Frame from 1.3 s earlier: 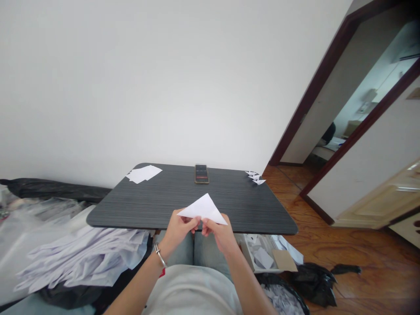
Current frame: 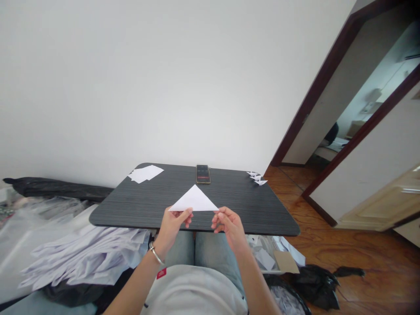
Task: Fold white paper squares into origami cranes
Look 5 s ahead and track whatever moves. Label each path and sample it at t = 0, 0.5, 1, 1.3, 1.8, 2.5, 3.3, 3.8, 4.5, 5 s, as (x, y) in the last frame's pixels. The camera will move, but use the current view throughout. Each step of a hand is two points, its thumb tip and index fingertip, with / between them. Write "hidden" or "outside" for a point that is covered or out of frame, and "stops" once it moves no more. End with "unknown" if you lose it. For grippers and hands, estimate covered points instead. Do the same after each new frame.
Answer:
white origami paper square: (194, 200) (204, 207) (208, 206) (212, 206) (217, 203) (211, 207) (205, 210) (203, 209) (202, 211) (200, 212)
left hand: (194, 209)/(192, 213) (206, 219)/(204, 223) (203, 217)/(200, 222) (197, 214)/(193, 221) (187, 206)/(189, 210) (193, 211)/(194, 217) (200, 220)/(200, 226) (196, 216)/(192, 224) (193, 211)/(191, 220) (190, 209)/(190, 221)
right hand: (217, 214)/(215, 214) (207, 216)/(205, 224) (211, 215)/(210, 224) (214, 214)/(214, 222) (219, 212)/(217, 219) (213, 215)/(213, 222) (214, 213)/(212, 219) (217, 211)/(211, 206) (210, 217)/(207, 210) (211, 216)/(210, 212)

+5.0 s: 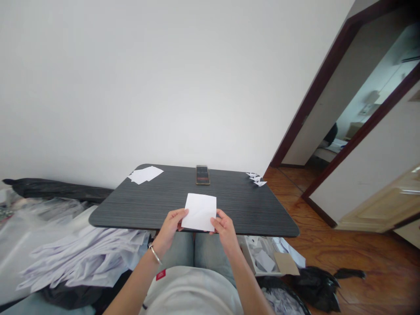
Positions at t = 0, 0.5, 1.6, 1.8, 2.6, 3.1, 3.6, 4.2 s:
left hand: (190, 210)/(189, 221) (193, 212)/(194, 216) (184, 205)/(187, 209) (180, 202)/(187, 206) (186, 209)/(180, 218) (180, 204)/(177, 216) (185, 207)/(184, 218) (184, 208)/(179, 218)
right hand: (210, 216)/(209, 213) (208, 218)/(206, 212) (210, 217)/(209, 211) (210, 217)/(210, 211) (216, 213)/(213, 211) stops

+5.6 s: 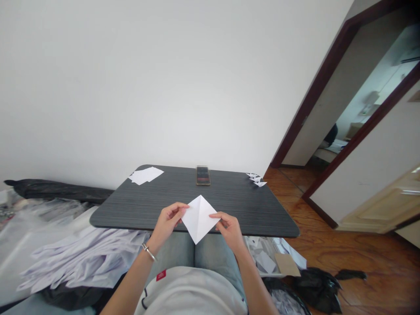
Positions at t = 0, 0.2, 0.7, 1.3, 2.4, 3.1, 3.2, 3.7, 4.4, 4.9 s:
white origami paper square: (199, 219) (200, 218) (200, 221) (201, 211) (203, 210) (202, 210) (202, 210) (204, 211) stops
left hand: (186, 210)/(189, 209) (180, 209)/(189, 207) (188, 220)/(189, 220) (189, 219)/(187, 223) (199, 216)/(192, 216) (201, 216)/(192, 206) (200, 216)/(192, 206) (202, 217)/(195, 208) stops
right hand: (216, 222)/(209, 218) (217, 222)/(210, 218) (216, 223)/(212, 221) (215, 220)/(215, 223) (214, 214)/(219, 224) (213, 215)/(216, 224) stops

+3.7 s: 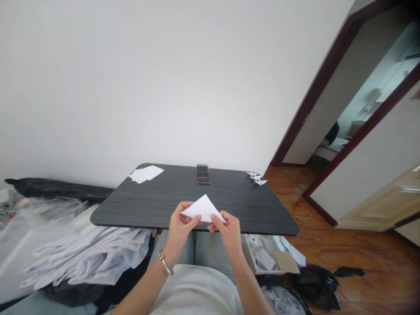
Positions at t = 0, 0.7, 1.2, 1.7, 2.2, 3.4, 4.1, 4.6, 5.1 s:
left hand: (202, 216)/(195, 206) (203, 217)/(195, 205) (204, 217)/(196, 204) (203, 216)/(195, 205) (200, 215)/(195, 203) (202, 216)/(191, 211) (204, 218)/(190, 209) (202, 216)/(192, 213) (200, 214)/(190, 220)

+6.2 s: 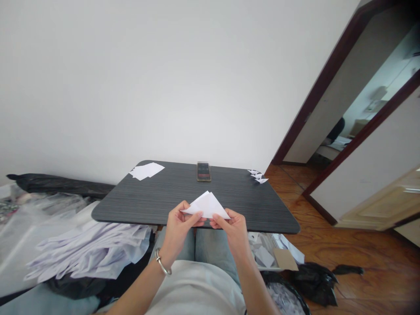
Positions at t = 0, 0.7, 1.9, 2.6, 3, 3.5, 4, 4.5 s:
white origami paper square: (207, 206) (204, 206) (208, 215) (206, 215) (207, 215) (206, 215) (206, 214) (202, 208)
left hand: (203, 213)/(191, 216) (205, 216)/(192, 197) (210, 222)/(203, 203) (207, 218)/(202, 209) (207, 220)/(203, 210) (208, 220)/(203, 210) (207, 219)/(203, 210) (203, 214)/(198, 207)

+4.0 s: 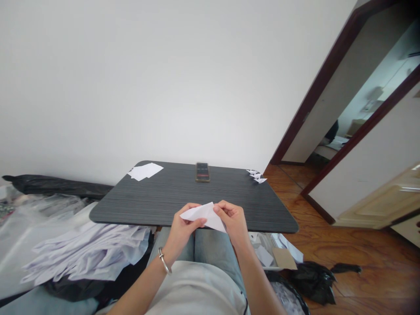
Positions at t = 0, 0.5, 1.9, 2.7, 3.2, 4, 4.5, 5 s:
white origami paper square: (205, 214) (201, 208) (197, 207) (196, 208) (195, 207) (199, 207) stops
left hand: (206, 220)/(202, 210) (202, 214)/(197, 208) (200, 216)/(192, 207) stops
right hand: (213, 207)/(211, 211) (211, 215)/(209, 215) (215, 216)/(216, 213) (216, 216)/(218, 220) (216, 215)/(217, 220) (210, 211)/(209, 213) (211, 216)/(210, 217) (212, 216)/(210, 217)

